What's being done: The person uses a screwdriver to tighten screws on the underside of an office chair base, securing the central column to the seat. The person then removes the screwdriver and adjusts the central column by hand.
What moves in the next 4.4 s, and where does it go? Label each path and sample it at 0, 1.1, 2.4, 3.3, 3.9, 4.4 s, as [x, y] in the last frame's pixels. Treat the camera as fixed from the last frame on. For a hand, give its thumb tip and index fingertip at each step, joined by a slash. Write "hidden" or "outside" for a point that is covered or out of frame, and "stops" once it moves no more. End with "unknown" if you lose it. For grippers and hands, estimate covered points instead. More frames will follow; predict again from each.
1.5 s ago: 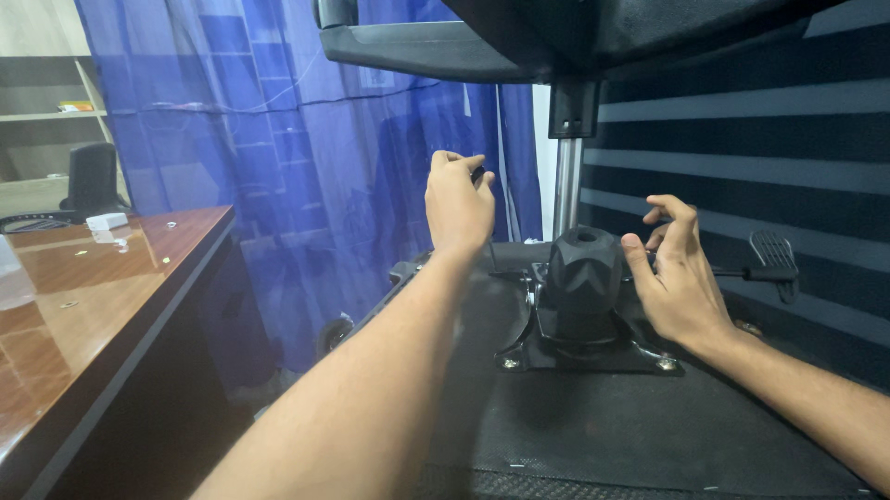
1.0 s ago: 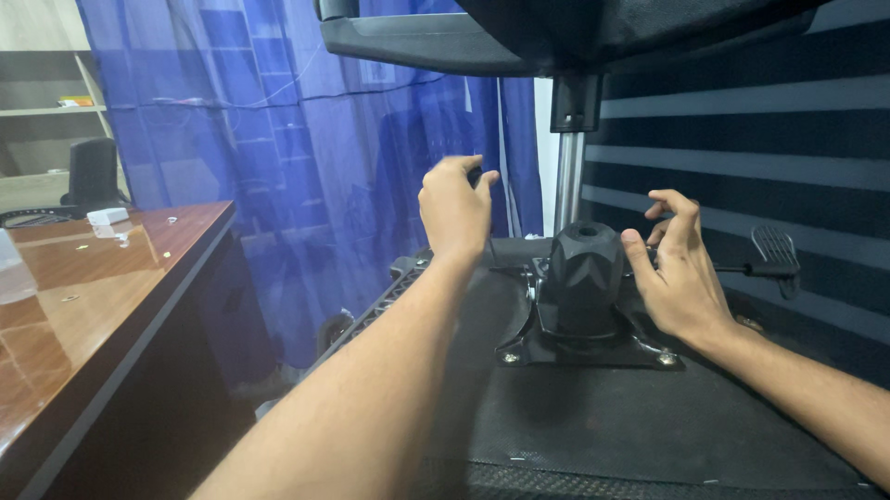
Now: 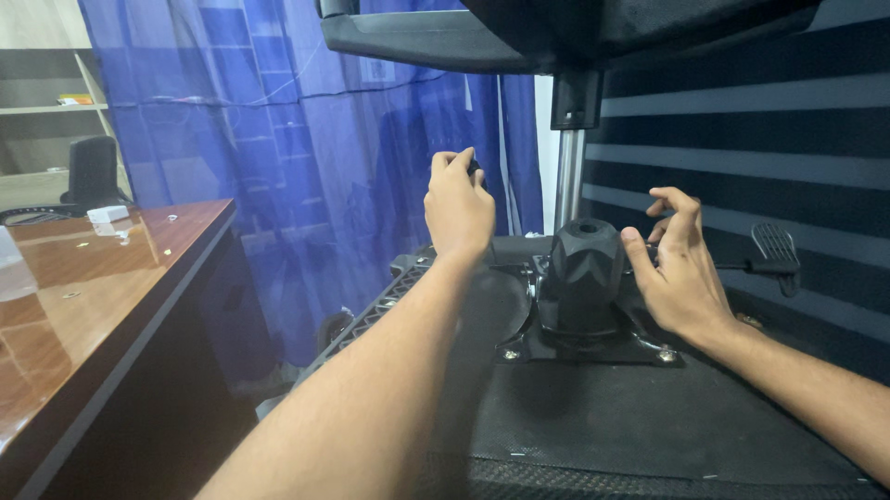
black-handled screwdriver: [483, 208] [476, 205] [485, 205] [480, 208] [473, 233] [506, 281]
left hand: [478, 170]/[469, 152] [474, 168]/[461, 153] [503, 163]/[478, 153] [488, 179]/[467, 162] [475, 217]/[445, 213] [516, 303]/[497, 267]

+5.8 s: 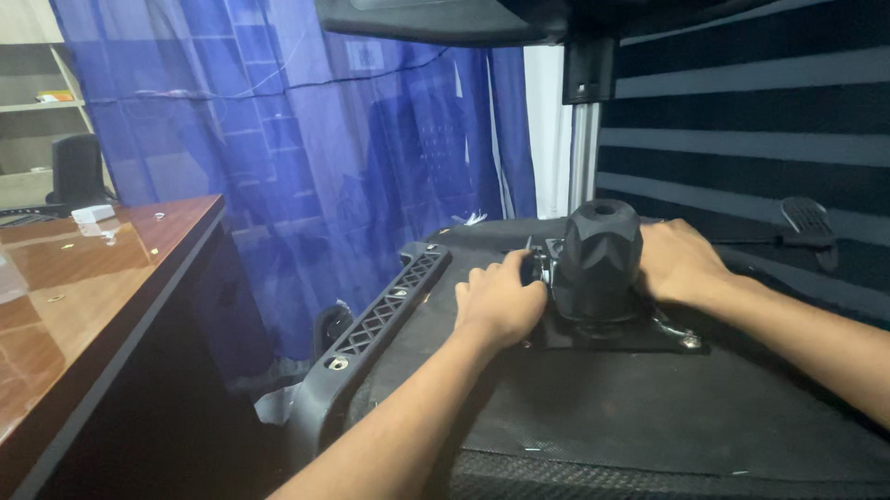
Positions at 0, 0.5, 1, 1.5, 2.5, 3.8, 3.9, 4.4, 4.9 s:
left hand: [538, 285]/[521, 255] [549, 281]/[532, 251] [545, 284]/[538, 250] [562, 289]/[544, 253] [540, 263]/[528, 252] [540, 289]/[531, 266] [545, 284]/[534, 274] [553, 292]/[538, 287] [551, 293]/[536, 294]
right hand: [627, 255]/[637, 260] [637, 263]/[637, 280] [628, 273]/[631, 292] [625, 275]/[622, 277] [607, 262]/[602, 243] [627, 295]/[631, 277] [629, 305]/[631, 292] [623, 308]/[628, 306] [625, 298]/[627, 305]

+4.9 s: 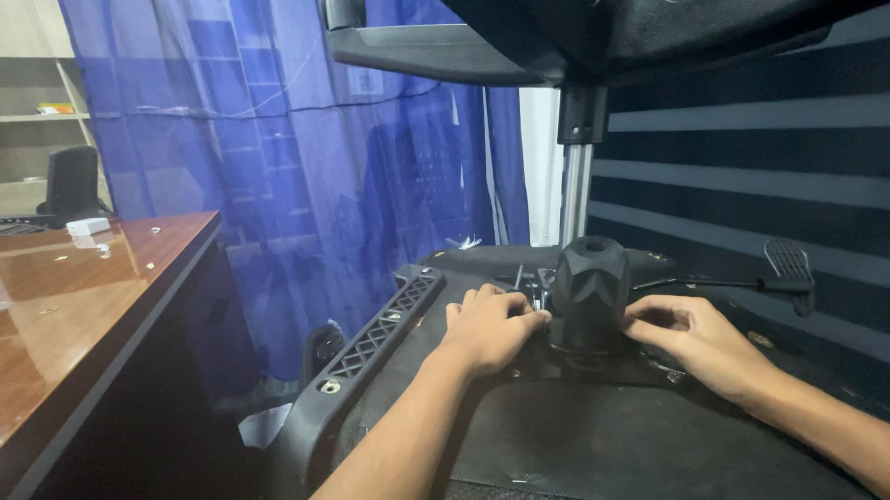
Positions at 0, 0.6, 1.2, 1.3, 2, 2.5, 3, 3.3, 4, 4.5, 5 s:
black-handled screwdriver: [519, 289] [515, 304] [515, 309] [515, 317] hidden hidden hidden hidden [495, 289] stops
left hand: [545, 318]/[529, 318] [557, 372]/[522, 350] [542, 339]/[519, 307] [544, 335]/[519, 294] [552, 319]/[555, 266] [580, 349]/[563, 290] [588, 350]/[559, 312] [589, 352]/[559, 307] [593, 353]/[561, 294] [593, 349]/[555, 311] [590, 355]/[549, 309]
right hand: [617, 325]/[619, 331] [624, 382]/[627, 326] [622, 347]/[626, 301] [620, 332]/[633, 277] [578, 340]/[599, 279] [584, 335]/[597, 272] [595, 338]/[600, 280] [587, 340]/[595, 282] [581, 338]/[591, 286] [582, 335]/[603, 284] [579, 334]/[613, 281]

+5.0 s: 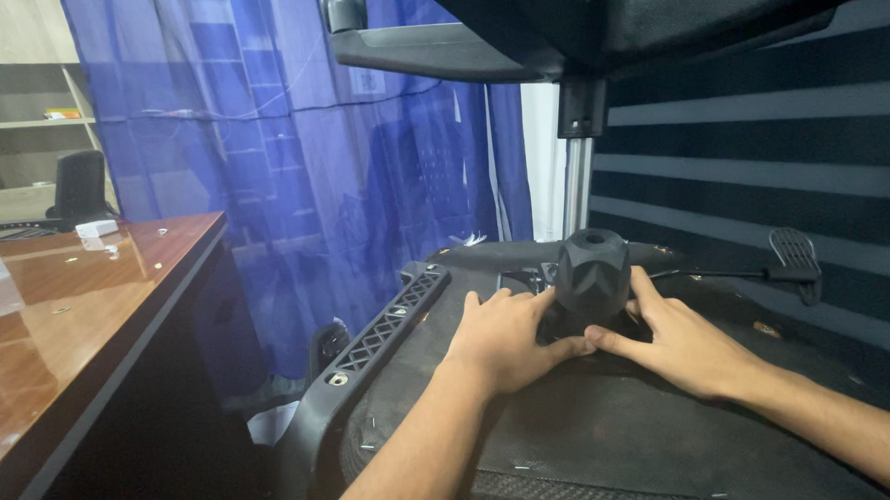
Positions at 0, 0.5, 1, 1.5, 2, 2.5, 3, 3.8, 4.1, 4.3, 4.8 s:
left hand: [594, 353]/[552, 307] [590, 352]/[552, 311] [593, 353]/[550, 320] [554, 328]/[547, 291] [470, 311]/[473, 284] [469, 308]/[482, 290] [500, 229]/[514, 224] [635, 265]/[572, 232] [640, 311]/[576, 248] [635, 325]/[573, 240] [633, 322]/[586, 265]
right hand: [583, 331]/[616, 278] [584, 330]/[612, 265] [583, 333]/[621, 276] [607, 332]/[625, 292] [679, 284]/[703, 282] [686, 274]/[701, 281] [659, 266]/[654, 243] [518, 173]/[512, 184] [525, 241]/[527, 250] [544, 267]/[553, 263] [554, 257]/[562, 250]

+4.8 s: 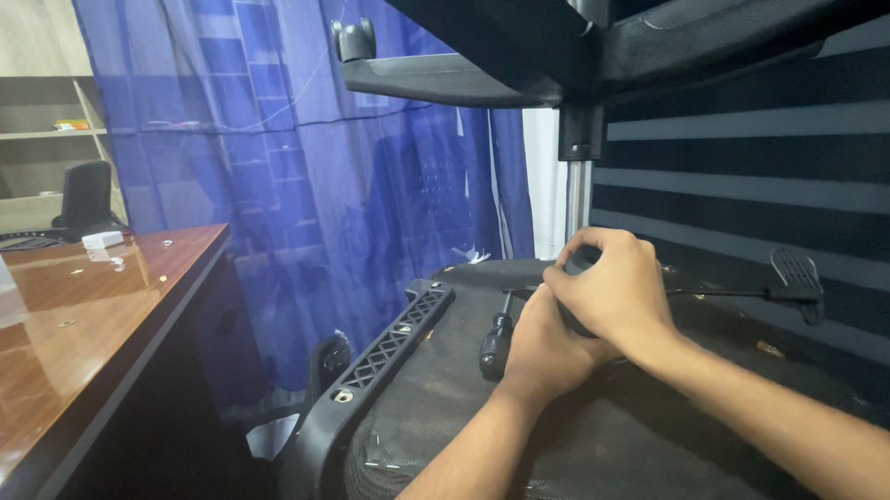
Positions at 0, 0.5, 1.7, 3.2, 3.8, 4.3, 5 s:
left hand: [635, 341]/[588, 283] [631, 348]/[580, 286] [632, 344]/[552, 255] [656, 303]/[586, 258] [638, 306]/[624, 283] [652, 285]/[572, 261] [634, 316]/[623, 284]
right hand: [557, 276]/[565, 268] [559, 290]/[560, 283] [566, 313]/[553, 274] [648, 312]/[618, 314] [639, 304]/[617, 302] [673, 273]/[630, 291] [697, 273]/[631, 299]

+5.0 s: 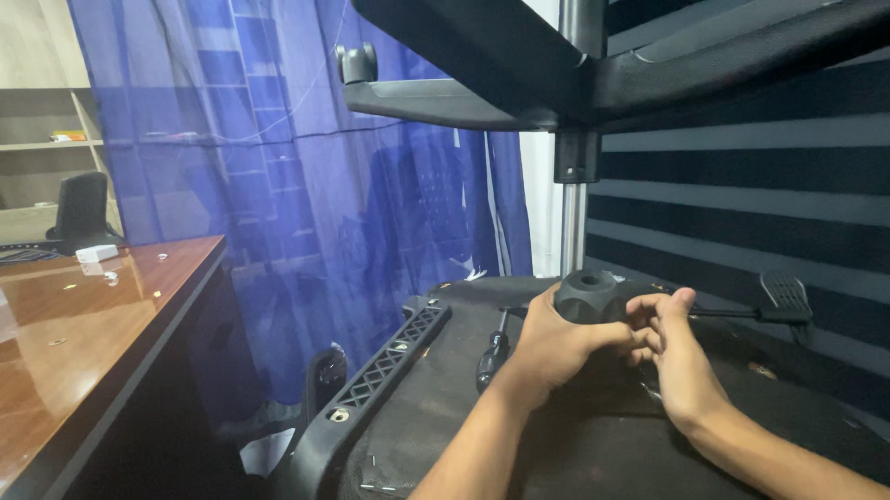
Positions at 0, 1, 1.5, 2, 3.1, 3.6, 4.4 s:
black-handled screwdriver: [494, 353] [494, 353] [494, 353] [494, 353] [506, 411] [575, 285] [637, 264]
left hand: [626, 335]/[616, 302] [631, 317]/[590, 294] [626, 330]/[611, 295] [563, 274]/[559, 268] [514, 369]/[497, 386] [590, 296]/[567, 265] [608, 232]/[589, 240]
right hand: [688, 291]/[624, 316] [672, 288]/[617, 304] [676, 287]/[617, 305] [578, 317]/[579, 267] [634, 292]/[598, 315] [649, 300]/[608, 290] [631, 298]/[636, 259]

